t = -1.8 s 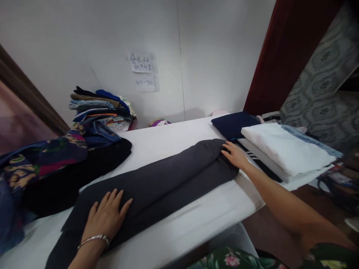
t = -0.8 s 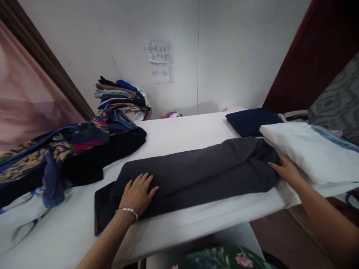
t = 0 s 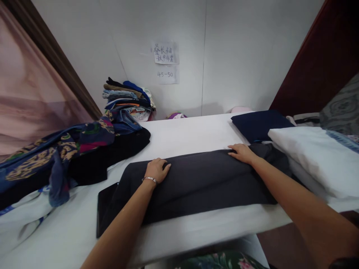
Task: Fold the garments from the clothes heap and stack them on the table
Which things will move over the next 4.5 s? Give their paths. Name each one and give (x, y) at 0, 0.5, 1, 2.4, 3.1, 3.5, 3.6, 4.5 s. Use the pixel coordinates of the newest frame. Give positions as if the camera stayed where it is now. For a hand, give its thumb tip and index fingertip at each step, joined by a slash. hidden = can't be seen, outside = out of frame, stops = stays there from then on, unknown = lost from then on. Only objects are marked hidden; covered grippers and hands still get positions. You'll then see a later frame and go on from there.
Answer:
dark gray garment: (199, 183) (202, 184) (203, 184) (204, 184) (199, 183) (197, 181) (197, 181) (189, 179)
left hand: (169, 164)/(167, 164) (165, 164)/(164, 168) (150, 162)/(145, 163) (140, 164)/(136, 165) (144, 166)/(141, 166) (172, 170)/(168, 161) (172, 171)/(168, 162) (167, 172)/(168, 166)
right hand: (229, 153)/(227, 148) (229, 153)/(233, 155) (230, 154)/(233, 155) (231, 153)/(232, 154) (230, 152)/(232, 153) (231, 151)/(231, 151) (231, 150)/(231, 150) (239, 152)/(238, 146)

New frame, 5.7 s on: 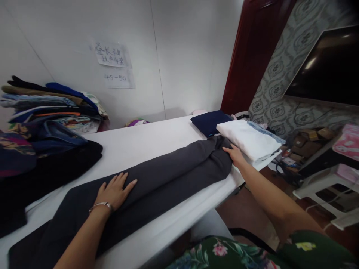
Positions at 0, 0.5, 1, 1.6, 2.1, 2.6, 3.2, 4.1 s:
dark gray garment: (160, 185) (157, 183) (157, 186) (169, 181) (175, 180) stops
right hand: (222, 148)/(223, 144) (218, 148)/(220, 138) (209, 150)/(208, 146) (197, 164)/(193, 158) (188, 178)/(181, 167) (189, 180)/(182, 169) (188, 181)/(181, 172) (187, 181)/(181, 173)

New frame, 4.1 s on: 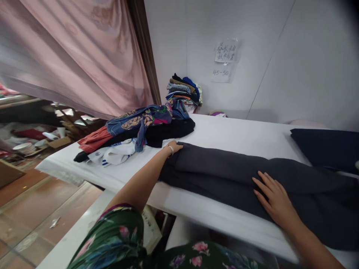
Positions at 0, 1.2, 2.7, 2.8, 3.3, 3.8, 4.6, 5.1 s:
dark gray garment: (238, 178) (229, 176) (221, 171) (221, 171) (225, 172) (224, 170) (238, 175) (238, 175)
left hand: (183, 146)/(178, 146) (202, 155)/(200, 148) (202, 154)/(200, 148) (202, 154)/(200, 148) (201, 154)/(200, 148) (202, 154)/(200, 148) (208, 190)/(215, 170) (207, 188)/(211, 172)
right hand: (256, 192)/(252, 179) (260, 182)/(253, 172) (319, 174)/(320, 177) (322, 174)/(320, 174) outside (356, 211)/outside (280, 212)/(271, 202) (249, 190)/(244, 174)

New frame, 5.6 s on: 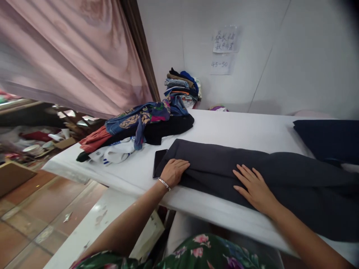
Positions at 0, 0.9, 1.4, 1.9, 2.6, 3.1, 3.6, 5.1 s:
dark gray garment: (233, 172) (230, 172) (230, 173) (243, 175) (225, 168) (217, 173) stops
left hand: (182, 170)/(192, 166) (162, 164)/(161, 165) (162, 166)/(160, 170) (176, 150)/(170, 146) (224, 155)/(221, 147) (223, 156)/(220, 147) stops
right hand: (236, 187)/(231, 171) (227, 200)/(222, 181) (223, 198)/(218, 182) (220, 198)/(216, 180) (234, 185)/(230, 170) (282, 149)/(281, 146) (286, 161)/(286, 161) (288, 153)/(288, 151)

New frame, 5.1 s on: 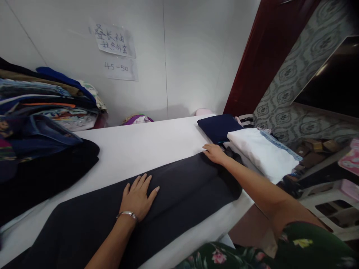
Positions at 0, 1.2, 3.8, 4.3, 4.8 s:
dark gray garment: (160, 205) (161, 206) (184, 195) (202, 185) (217, 183)
right hand: (203, 152)/(203, 149) (185, 167)/(185, 160) (160, 218)/(153, 196) (192, 170)/(174, 172) (240, 156)/(227, 157)

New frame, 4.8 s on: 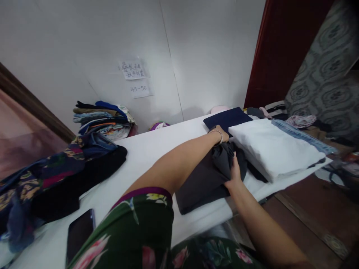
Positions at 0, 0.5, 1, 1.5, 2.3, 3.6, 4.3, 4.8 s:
dark gray garment: (209, 178) (216, 169) (208, 169) (208, 175) (208, 175) (207, 177) (184, 170) (173, 172)
left hand: (228, 141)/(222, 129) (219, 178)/(216, 163) (224, 184)/(218, 167) (185, 154)/(181, 153) (183, 150)/(181, 157) (184, 163)/(178, 161) (160, 163)/(158, 161) (153, 175)/(147, 167)
right hand: (231, 151)/(218, 153) (243, 155)/(234, 153) (229, 158)/(229, 141) (222, 160)/(224, 152) (219, 139)/(224, 131) (219, 145)/(221, 142) (204, 145)/(206, 138) (188, 159)/(189, 150)

